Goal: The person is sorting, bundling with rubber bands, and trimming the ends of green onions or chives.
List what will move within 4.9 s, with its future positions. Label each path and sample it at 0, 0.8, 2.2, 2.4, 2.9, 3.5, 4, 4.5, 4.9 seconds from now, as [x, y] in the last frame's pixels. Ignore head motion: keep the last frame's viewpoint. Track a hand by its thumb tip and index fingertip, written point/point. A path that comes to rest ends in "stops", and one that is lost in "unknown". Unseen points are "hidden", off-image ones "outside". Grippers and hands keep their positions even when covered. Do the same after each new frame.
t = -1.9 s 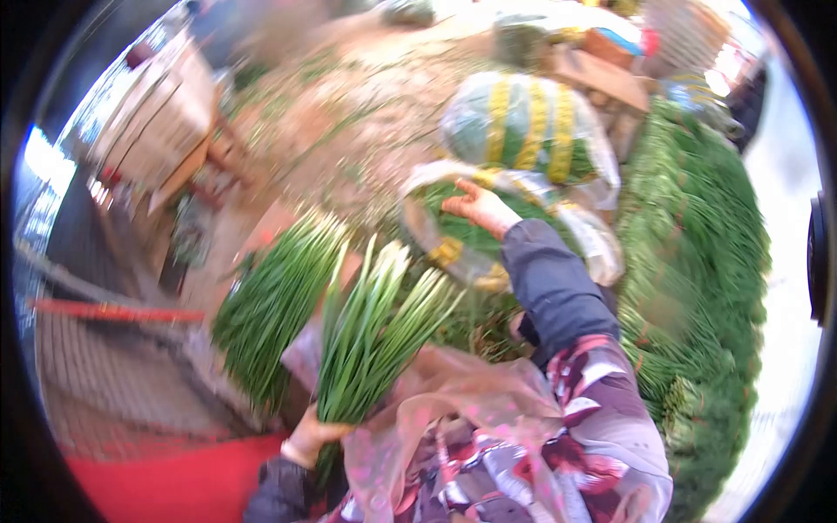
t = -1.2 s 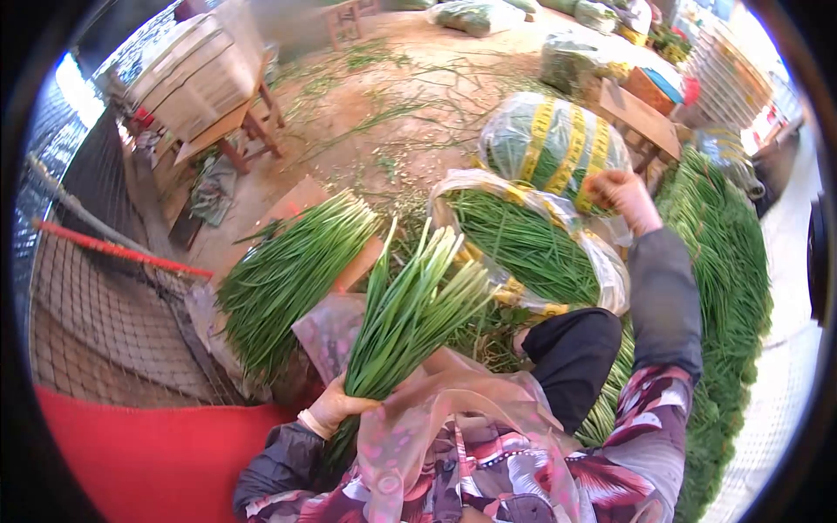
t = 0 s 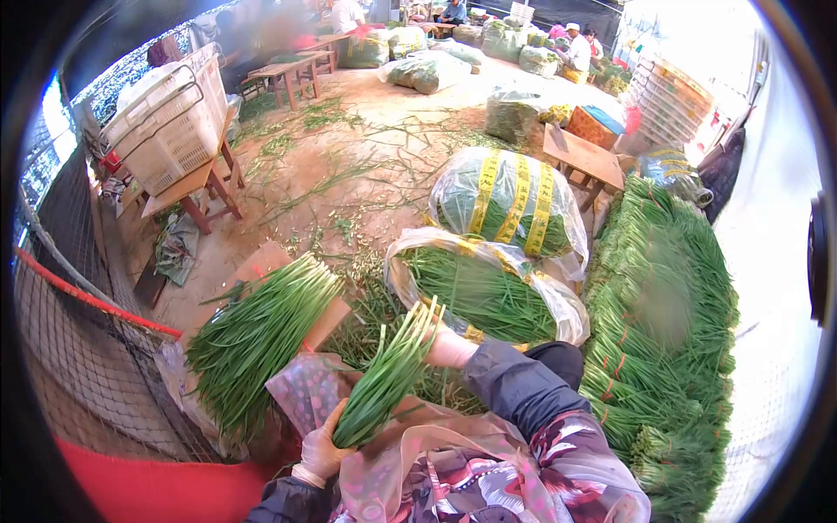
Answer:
bunch of green chives: [386, 379] [324, 371] [335, 370] [326, 370] [333, 361] [342, 362] [281, 338] [330, 321] [351, 328]
left hand: [359, 442]/[342, 399] [326, 437]/[333, 432] [327, 446]/[334, 437] [321, 446]/[328, 438] [331, 443]/[338, 434] [331, 447]/[337, 435] [285, 423]/[292, 423] [321, 402]/[335, 406] [332, 416]/[340, 426]
right hand: [404, 347]/[400, 338] [466, 349]/[472, 336] [454, 302]/[450, 302] [450, 296]/[451, 290] [394, 343]/[393, 321] [440, 288]/[442, 288] [585, 240]/[599, 230] [451, 278]/[453, 264] [404, 273]/[397, 272]

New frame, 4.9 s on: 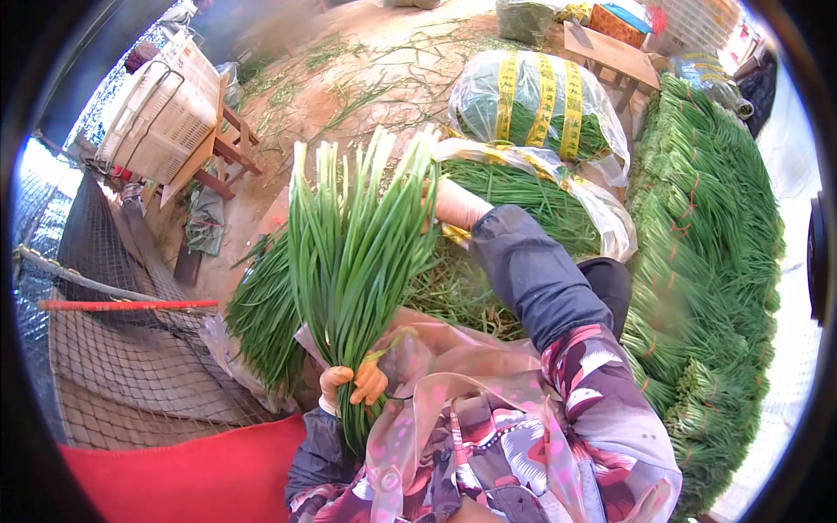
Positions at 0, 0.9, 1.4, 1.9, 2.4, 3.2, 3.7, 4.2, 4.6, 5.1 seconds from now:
bunch of green chives: [353, 268] [341, 305] [359, 303] [315, 317] [318, 308] [331, 315] [340, 316] [340, 325] [320, 315] [300, 292]
left hand: [342, 370]/[353, 379] [337, 391]/[350, 387] [358, 398]/[367, 375] [322, 406]/[326, 406] [324, 392]/[331, 397] [331, 403]/[337, 406] [336, 407]/[346, 397] [337, 407]/[345, 393] [318, 392]/[333, 383] [308, 373]/[320, 374]
right hand: [414, 194]/[407, 194] [504, 236]/[494, 221] [422, 224]/[414, 218] [536, 263]/[540, 260] [393, 184]/[395, 164] [440, 197]/[442, 193] [426, 212]/[431, 207] [412, 266]/[411, 263] [456, 167]/[462, 166] [375, 360]/[353, 332]

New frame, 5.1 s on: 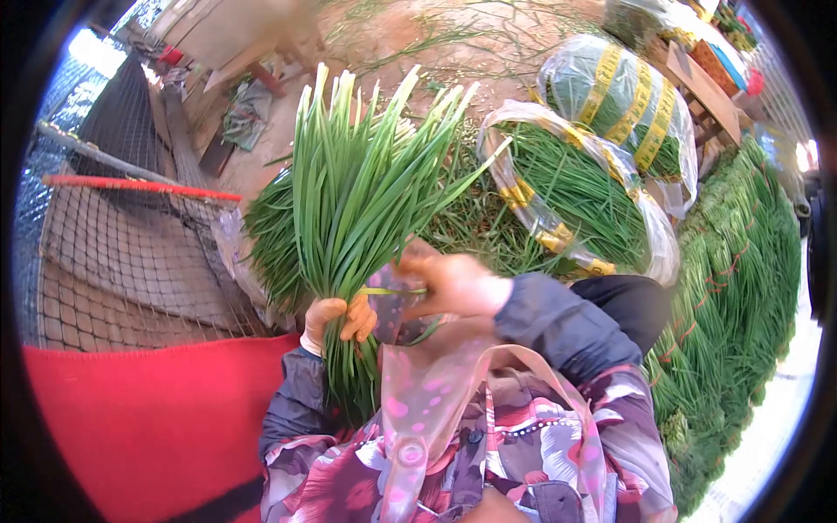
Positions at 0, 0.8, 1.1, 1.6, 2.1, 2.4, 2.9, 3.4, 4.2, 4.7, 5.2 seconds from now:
bunch of green chives: [356, 209] [515, 182] [550, 168] [518, 251] [512, 270] [502, 274] [490, 270] [499, 272] [517, 278] [513, 283] [501, 281]
left hand: [339, 306]/[352, 309] [471, 246]/[471, 178] [501, 294]/[516, 224] [432, 223]/[485, 190] [457, 203]/[480, 170] [460, 203]/[485, 173] [434, 209]/[461, 176] [465, 214]/[468, 177] [475, 218]/[500, 169] [482, 212]/[492, 177] [464, 219]/[479, 181]
right hand: [415, 308]/[398, 270] [551, 212]/[493, 174] [568, 175]/[532, 165] [557, 310]/[515, 298] [509, 248]/[487, 197] [486, 253]/[473, 223] [546, 220]/[528, 221] [492, 243]/[492, 222] [504, 213]/[507, 194] [505, 193]/[498, 202] [611, 229]/[611, 226]

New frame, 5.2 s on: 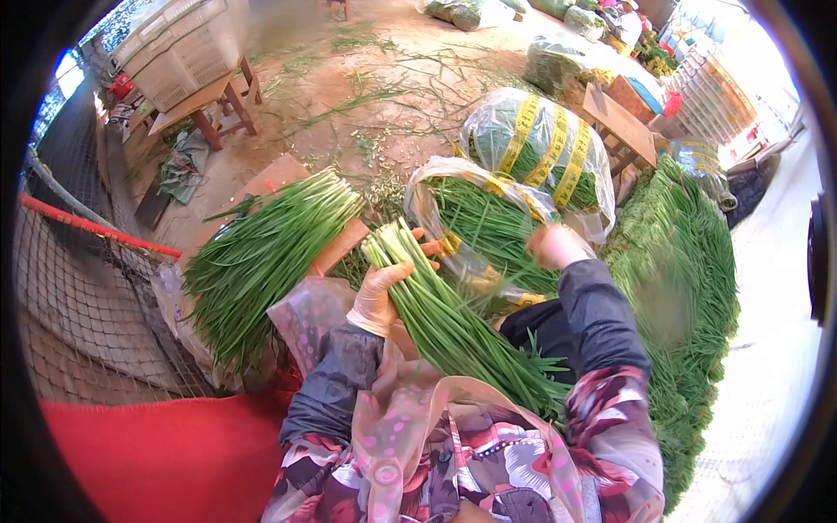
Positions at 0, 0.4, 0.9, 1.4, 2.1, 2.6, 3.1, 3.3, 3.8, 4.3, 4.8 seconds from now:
bunch of green chives: [445, 320] [468, 317] [449, 327] [382, 235] [463, 209] [504, 150] [287, 161] [295, 222] [305, 227] hidden hidden
open plastic sack of chives with yellow tape: [494, 233] [494, 233] [494, 233] [494, 233] [494, 233] [494, 233] [494, 233] [494, 233] [494, 233] [494, 233] [514, 174]
left hand: [412, 266]/[420, 233] [429, 267]/[434, 240] [398, 263]/[396, 240] [377, 146]/[360, 115] [514, 167]/[510, 132] [463, 256]/[421, 182] [240, 227]/[236, 197] [258, 257]/[257, 231] [246, 270]/[244, 219] [401, 199]/[409, 180] [454, 188]/[453, 170]
right hand: [537, 264]/[537, 261] [420, 256]/[430, 247] [518, 251]/[518, 257] [440, 288]/[434, 269] [450, 256]/[489, 189] [442, 175]/[442, 134] [388, 254]/[391, 229] [424, 283]/[429, 271] [483, 265]/[484, 251] [535, 257]/[533, 262] [586, 231]/[581, 225]

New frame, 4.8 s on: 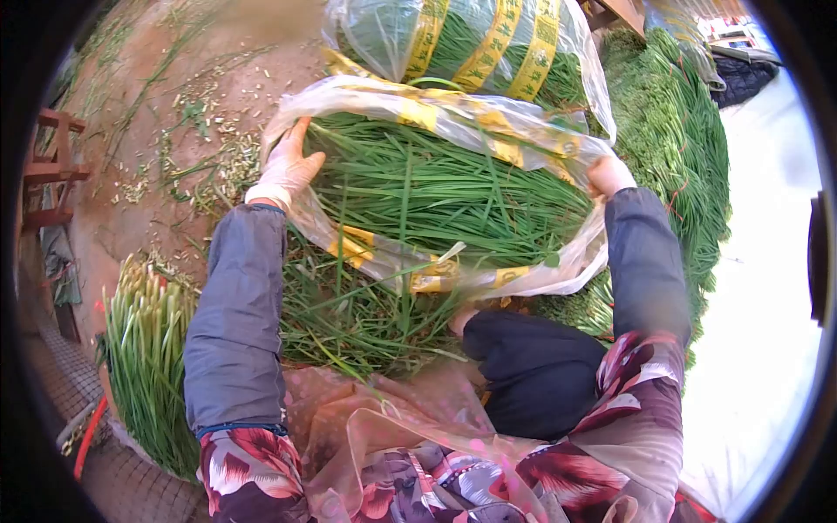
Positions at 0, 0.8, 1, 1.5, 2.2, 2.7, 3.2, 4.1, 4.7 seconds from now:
bunch of green chives: hidden hidden hidden hidden [466, 187] [473, 210] [518, 144] outside hidden
open plastic sack of chives with yellow tape: [442, 187] [450, 189] [440, 186] [442, 189] [449, 208] [446, 222] [455, 213] [454, 196] [454, 196]
left hand: [317, 154]/[306, 115] [356, 127]/[363, 107] [374, 134]/[387, 105] [423, 102]/[443, 52] [462, 303]/[472, 273] [464, 342]/[465, 316] [472, 363]/[463, 321] unknown
right hand: [583, 175]/[572, 160] [553, 225]/[562, 195] [546, 245]/[557, 199] [506, 148]/[502, 139] [561, 263]/[568, 211] [567, 272]/[565, 250] [595, 274]/[596, 218] outside/[378, 493] [411, 470]/[394, 411]

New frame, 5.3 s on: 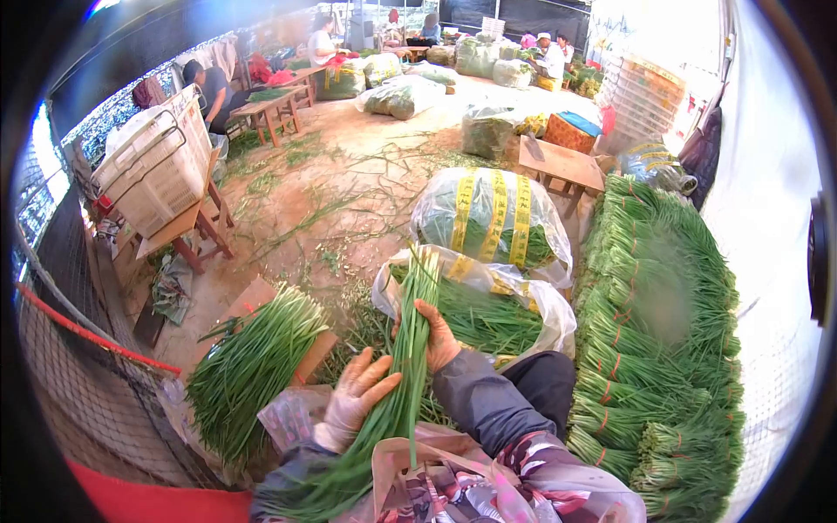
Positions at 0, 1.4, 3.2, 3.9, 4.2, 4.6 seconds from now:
bunch of green chives: [396, 392] [311, 364] [336, 396] [353, 393] [344, 394] [346, 395]
left hand: [367, 385]/[375, 367] [305, 420]/[295, 380] [322, 441]/[314, 403] [333, 440]/[321, 402] [337, 449]/[326, 418] [337, 445]/[326, 413]
right hand: [421, 302]/[407, 304] [409, 340]/[415, 304] [411, 343]/[411, 340] [414, 314]/[411, 320] [418, 335]/[420, 322] [376, 377]/[369, 354]

